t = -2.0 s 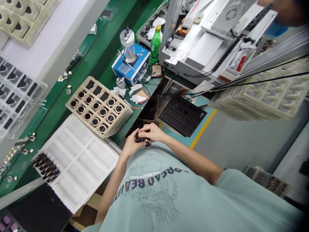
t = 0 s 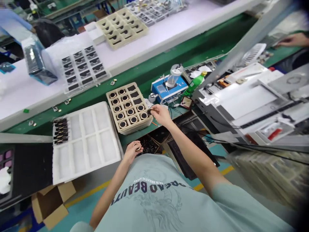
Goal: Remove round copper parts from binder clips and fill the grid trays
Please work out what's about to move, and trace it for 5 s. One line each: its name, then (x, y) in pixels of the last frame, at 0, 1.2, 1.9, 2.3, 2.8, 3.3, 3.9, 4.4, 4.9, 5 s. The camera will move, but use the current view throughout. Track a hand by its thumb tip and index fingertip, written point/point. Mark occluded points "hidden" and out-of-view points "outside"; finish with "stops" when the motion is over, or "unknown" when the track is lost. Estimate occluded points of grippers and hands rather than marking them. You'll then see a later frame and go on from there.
round copper part: (150, 111) (136, 100) stops
round copper part: (138, 147) (128, 137) (124, 129) (135, 99) (134, 98) (133, 92) stops
round copper part: hidden hidden hidden hidden hidden (112, 141) (137, 136) (135, 133) (160, 130) (162, 130)
left hand: (144, 142)/(141, 142) (126, 135)/(127, 133) (106, 144)/(108, 146) (59, 152)/(59, 145) (58, 146)/(59, 148) (115, 144)/(114, 146) (140, 134)/(137, 136) (142, 132)/(136, 133) (165, 125)/(161, 127) (165, 124)/(162, 128)
right hand: (152, 113)/(152, 111) (131, 134)/(124, 131) (119, 129)/(119, 130) (131, 97)/(131, 97) (132, 100)/(132, 99) (108, 143)/(108, 137) (135, 146)/(141, 152) (147, 145)/(150, 142) (173, 141)/(171, 139) (170, 139)/(170, 136)

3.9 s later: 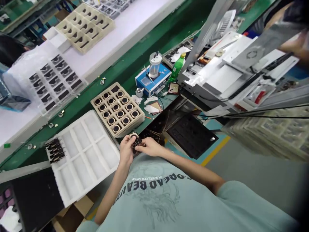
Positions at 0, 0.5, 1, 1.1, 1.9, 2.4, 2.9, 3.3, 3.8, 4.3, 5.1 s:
round copper part: (134, 139) (132, 135) (156, 125) (158, 125) (114, 91) (115, 93) (115, 88) stops
left hand: (136, 137)/(133, 138) (138, 133)/(133, 135) (159, 120)/(156, 122) (159, 118)/(157, 122) (124, 146)/(126, 145) (114, 154)/(117, 154) (126, 144)/(124, 144) (147, 134)/(145, 131) (138, 142)/(137, 140) (138, 147)/(137, 146) (138, 147)/(138, 145)
right hand: (135, 149)/(142, 153) (147, 142)/(149, 139) (170, 132)/(169, 131) (167, 132)/(166, 128) (117, 89)/(114, 89) (117, 93)/(116, 93) (120, 85)/(119, 83) (153, 126)/(152, 123) (149, 121)/(147, 121) (144, 123)/(146, 118) (149, 119)/(145, 119)

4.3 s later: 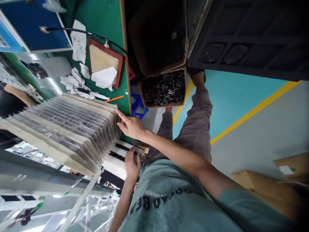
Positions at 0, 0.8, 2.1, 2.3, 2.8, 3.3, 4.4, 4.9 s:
beige grid tray: (48, 150) (48, 150) (48, 150) (48, 150) (48, 150) (48, 150) (48, 150) (66, 156)
left hand: (139, 154)/(137, 149) (138, 154)/(137, 149) (138, 158)/(137, 152) (138, 159)/(137, 153) (140, 161)/(139, 156) (138, 161)/(137, 156) (104, 184)/(101, 182) (103, 181)/(101, 179)
right hand: (119, 123)/(115, 109) (116, 116)/(115, 113) (102, 126)/(116, 117) (99, 130)/(115, 117) (91, 141)/(108, 121) (87, 147)/(104, 124) (100, 169)/(95, 150) (47, 201)/(30, 184)

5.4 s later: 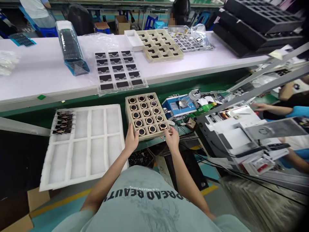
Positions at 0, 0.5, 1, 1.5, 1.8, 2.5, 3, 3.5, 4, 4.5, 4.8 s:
beige grid tray: (146, 115) (146, 116) (146, 123) (137, 125) hidden hidden hidden hidden hidden hidden hidden
clear grid tray with black pads: (117, 70) (117, 70) (118, 74) (161, 114) (146, 119) (147, 121) (150, 121) (149, 120) (150, 111) stops
bunch of black binder clips with copper parts: hidden hidden hidden hidden (54, 139) (54, 139) (54, 139) (56, 135) (136, 157) (176, 157) (181, 155)
left hand: (137, 131)/(132, 123) (138, 129)/(131, 122) (136, 134)/(132, 125) (131, 140)/(125, 130) (75, 140)/(74, 135) (139, 147)/(135, 135) (69, 141)/(70, 135) (63, 135)/(62, 137) (133, 155)/(133, 151) (166, 154)/(157, 146) (171, 154)/(161, 145)
right hand: (166, 130)/(167, 127) (164, 130)/(165, 127) (127, 95)/(121, 90) (163, 143)/(159, 139) (150, 141)/(145, 136) (165, 133)/(167, 128) (166, 133)/(168, 130) (172, 140)/(175, 138) (142, 153)/(136, 151) (167, 154)/(166, 158) (169, 155)/(167, 152)

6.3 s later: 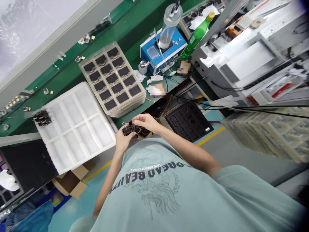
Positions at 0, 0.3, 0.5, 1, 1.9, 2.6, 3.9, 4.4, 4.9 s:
round copper part: hidden hidden hidden (138, 138) (177, 99) (163, 101) (135, 93) stops
round copper part: hidden hidden hidden (130, 137) (153, 112) (144, 121) (125, 122) (131, 84) (132, 90)
bunch of black binder clips with copper parts: (42, 119) (42, 119) (42, 119) (42, 119) (42, 119) (42, 119) (42, 119) (42, 119) (47, 126)
right hand: (135, 122)/(133, 121) (136, 121)/(135, 121) (138, 120)/(136, 116) (138, 124)/(139, 125) (179, 101)/(177, 97) (158, 105)/(157, 102) (124, 125)/(117, 125) (126, 83)/(126, 84) (127, 96)/(126, 93)

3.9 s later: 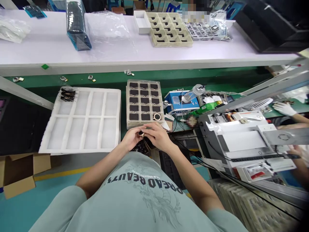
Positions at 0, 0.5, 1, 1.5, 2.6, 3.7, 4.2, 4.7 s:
round copper part: (141, 133) (158, 109) (156, 113) (157, 107) stops
bunch of black binder clips with copper parts: (68, 95) (68, 95) (69, 99) (70, 95) (137, 129) (130, 130) (142, 141) (146, 155)
left hand: (143, 128)/(144, 128) (112, 131)/(114, 130) (66, 104)/(68, 100) (73, 96)/(69, 96) (142, 132)/(137, 123) (139, 132)/(133, 127) (145, 146)/(142, 133) unknown
right hand: (146, 134)/(140, 131) (158, 106)/(157, 107) (153, 115)/(153, 113) (160, 112)/(158, 110) (144, 128)/(144, 126) (142, 148)/(145, 145) (152, 133)/(149, 134) (152, 144)/(150, 146)

